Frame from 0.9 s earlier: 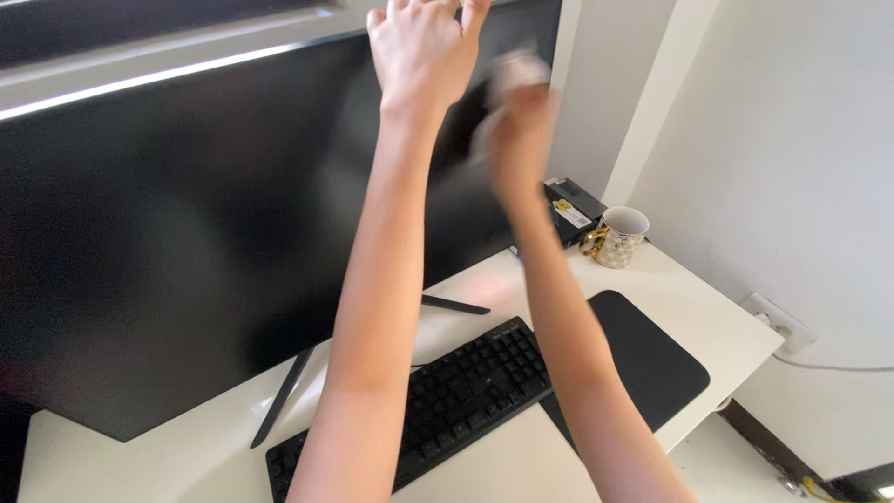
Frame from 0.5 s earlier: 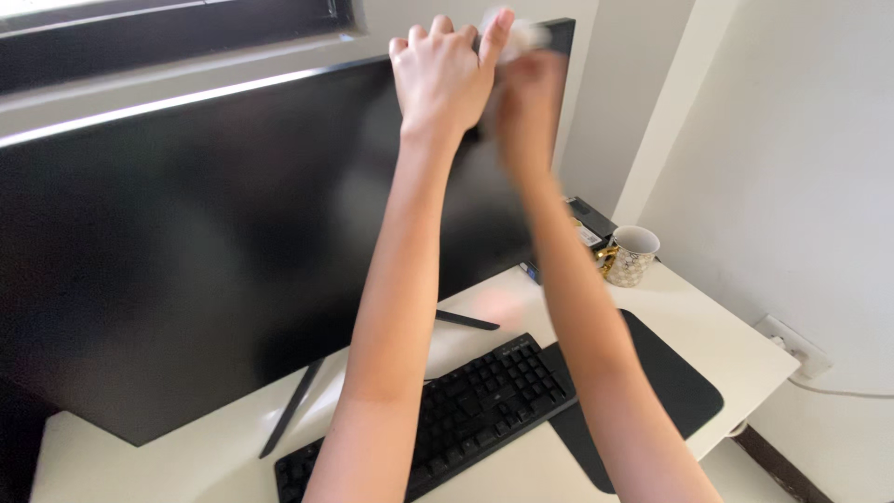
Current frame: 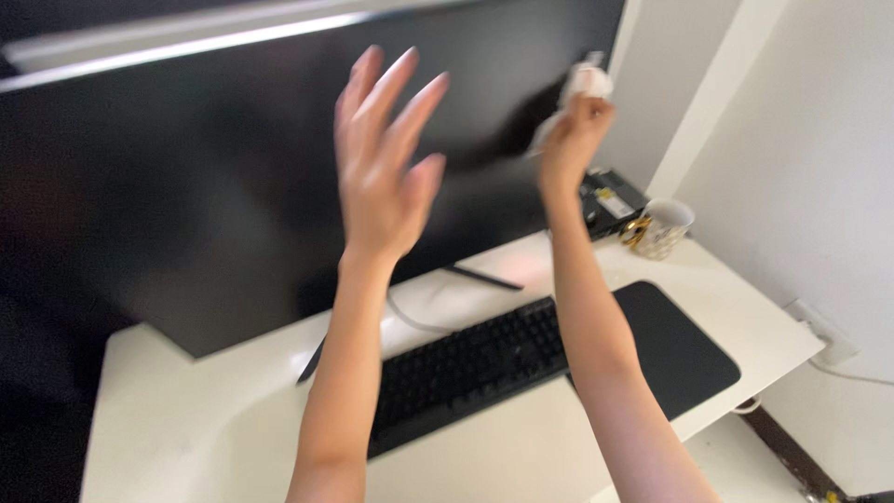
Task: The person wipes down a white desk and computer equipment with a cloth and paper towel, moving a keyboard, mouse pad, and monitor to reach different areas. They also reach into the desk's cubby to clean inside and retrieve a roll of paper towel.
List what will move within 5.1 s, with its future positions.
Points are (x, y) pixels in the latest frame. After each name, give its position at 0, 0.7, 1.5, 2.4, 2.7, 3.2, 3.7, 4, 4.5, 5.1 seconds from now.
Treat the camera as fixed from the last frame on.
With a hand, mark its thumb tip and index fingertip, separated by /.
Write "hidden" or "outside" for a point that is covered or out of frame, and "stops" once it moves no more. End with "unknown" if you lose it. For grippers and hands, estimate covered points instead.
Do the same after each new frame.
white paper towel: (583, 84) (272, 393) outside outside hidden hidden hidden hidden hidden hidden
left hand: (434, 164)/(434, 96) (208, 485)/(189, 469) outside outside unknown
right hand: (572, 106)/(572, 86) (288, 379)/(254, 381) outside outside unknown

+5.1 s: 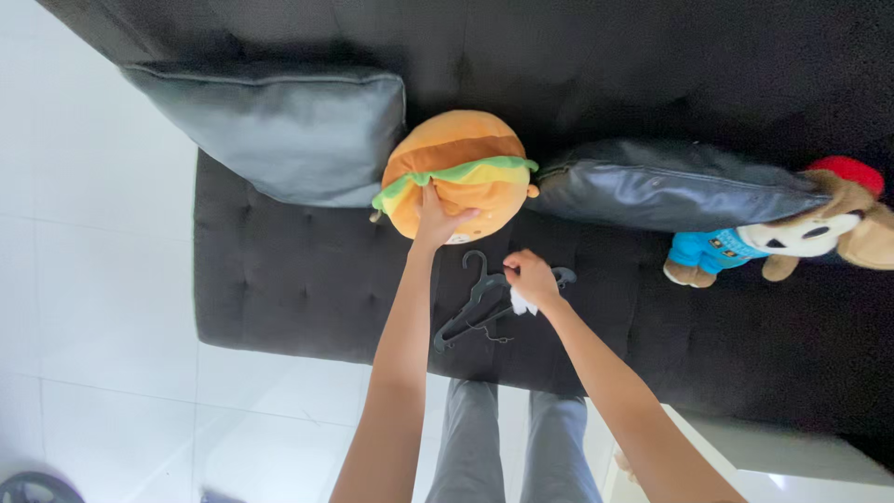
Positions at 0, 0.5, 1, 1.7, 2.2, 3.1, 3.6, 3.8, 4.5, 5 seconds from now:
white paper towel: (522, 299) (523, 335) (494, 409) (429, 461) (413, 455) (379, 442) outside outside outside (564, 430)
hamburger plush: (455, 176) (414, 175) stops
black clothes hanger: (492, 296) (458, 301) (436, 368) (346, 451) (319, 417) (274, 443) outside outside outside (616, 461)
left hand: (477, 214)/(428, 173) (407, 271)/(376, 243) (400, 360)/(399, 349) (339, 417)/(344, 404) (303, 415)/(307, 400) (365, 407)/(359, 395) outside outside (566, 492)/(572, 490) (567, 420)/(571, 419)
right hand: (507, 269)/(505, 262) (493, 317)/(499, 309) (467, 378)/(473, 377) (397, 434)/(403, 431) (385, 422)/(387, 405) (356, 407)/(357, 405) outside outside outside (588, 457)/(595, 441)

